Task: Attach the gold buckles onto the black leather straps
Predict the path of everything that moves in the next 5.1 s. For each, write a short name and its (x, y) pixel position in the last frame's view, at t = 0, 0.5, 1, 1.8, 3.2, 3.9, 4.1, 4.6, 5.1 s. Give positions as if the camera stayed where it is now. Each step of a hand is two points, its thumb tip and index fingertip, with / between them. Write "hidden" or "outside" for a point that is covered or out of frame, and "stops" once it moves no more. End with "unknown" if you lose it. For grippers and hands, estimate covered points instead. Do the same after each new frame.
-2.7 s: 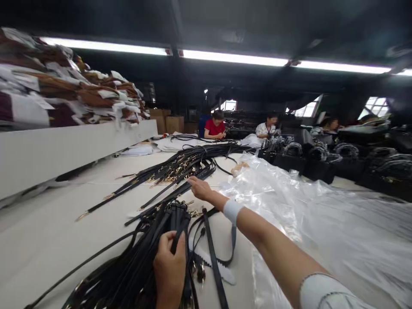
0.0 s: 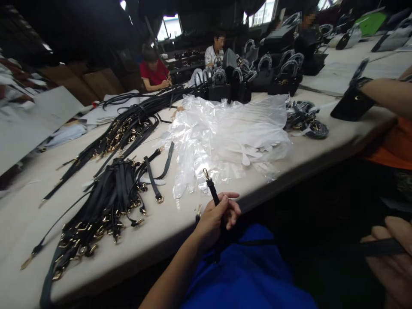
short black strap with gold buckle: (218, 206) (202, 198) (202, 182) (210, 190) (213, 191) (215, 193) (217, 194) (208, 212) (211, 198)
long black leather strap: hidden hidden (290, 257) (272, 258) (264, 224) (268, 240) (273, 255) (267, 231) (283, 250)
left hand: (227, 195)/(237, 196) (204, 177)/(212, 175) (191, 149)/(205, 150) (207, 169)/(209, 166) unknown

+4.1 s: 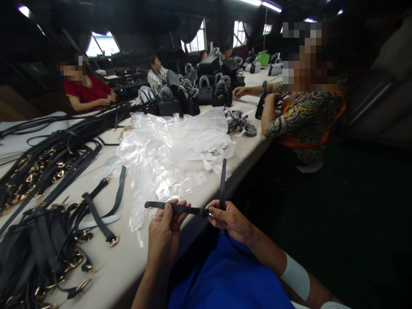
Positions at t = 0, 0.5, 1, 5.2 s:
short black strap with gold buckle: (176, 208) (169, 229) (167, 214) hidden
long black leather strap: (232, 243) (224, 223) (234, 234) (206, 206)
left hand: (172, 203)/(175, 203) (211, 236)/(217, 214) (180, 215)/(178, 206) unknown
right hand: (209, 208)/(206, 213) (208, 217)/(210, 221) (225, 182)/(212, 196) (293, 186)/(293, 181)

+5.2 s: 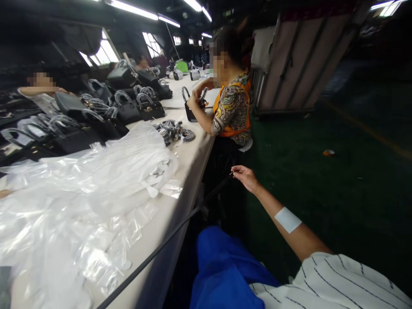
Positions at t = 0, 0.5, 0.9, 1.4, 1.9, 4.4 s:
long black leather strap: (164, 243) (123, 290) outside (172, 274) (133, 254) (96, 264)
right hand: (233, 174)/(232, 169) (246, 186)/(248, 187) unknown

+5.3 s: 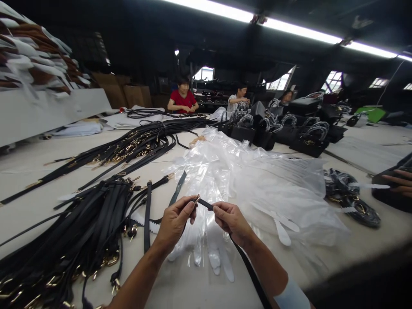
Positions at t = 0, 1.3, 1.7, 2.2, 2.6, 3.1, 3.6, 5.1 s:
short black strap with gold buckle: (179, 223) (168, 239) (167, 247) (168, 244) (182, 250) (166, 247) (175, 258) outside
long black leather strap: (250, 269) (236, 257) (243, 260) (236, 256) (230, 249) (226, 261) (233, 264) outside
left hand: (194, 203)/(198, 197) (184, 199)/(187, 190) (183, 197)/(188, 192) (186, 198)/(188, 193) (198, 205)/(200, 200) (180, 194)/(180, 191) (194, 204)/(197, 203) outside
right hand: (213, 208)/(210, 211) (206, 207)/(199, 211) (215, 205)/(210, 205) (210, 210)/(206, 212) (207, 213)/(204, 217) (196, 213)/(190, 217) (203, 214)/(198, 222) outside

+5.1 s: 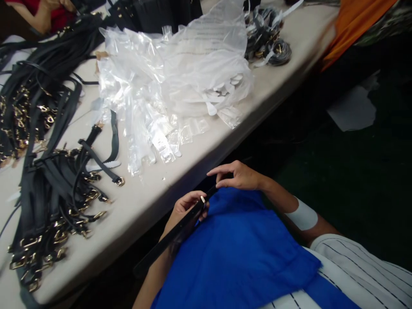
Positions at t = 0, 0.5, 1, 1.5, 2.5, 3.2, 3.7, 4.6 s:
short black strap with gold buckle: (188, 225) (200, 195) (199, 196) (199, 196) (202, 200) (195, 198) (193, 219) (205, 204)
long black leather strap: (205, 196) (223, 180) (225, 182) (225, 182) (220, 194) (210, 195) (218, 194) (219, 198)
left hand: (204, 208)/(205, 196) (216, 188)/(214, 180) (218, 188)/(216, 182) (216, 188)/(215, 185) (211, 195)/(211, 189) (209, 190)/(209, 183) (207, 197)/(214, 192) (218, 207)/(218, 199)
right hand: (216, 185)/(207, 174) (217, 191)/(214, 187) (226, 177)/(223, 186) (222, 180)/(220, 189) (218, 201)/(215, 199) (216, 202)/(205, 198) (215, 197)/(218, 199) (218, 206)/(219, 193)

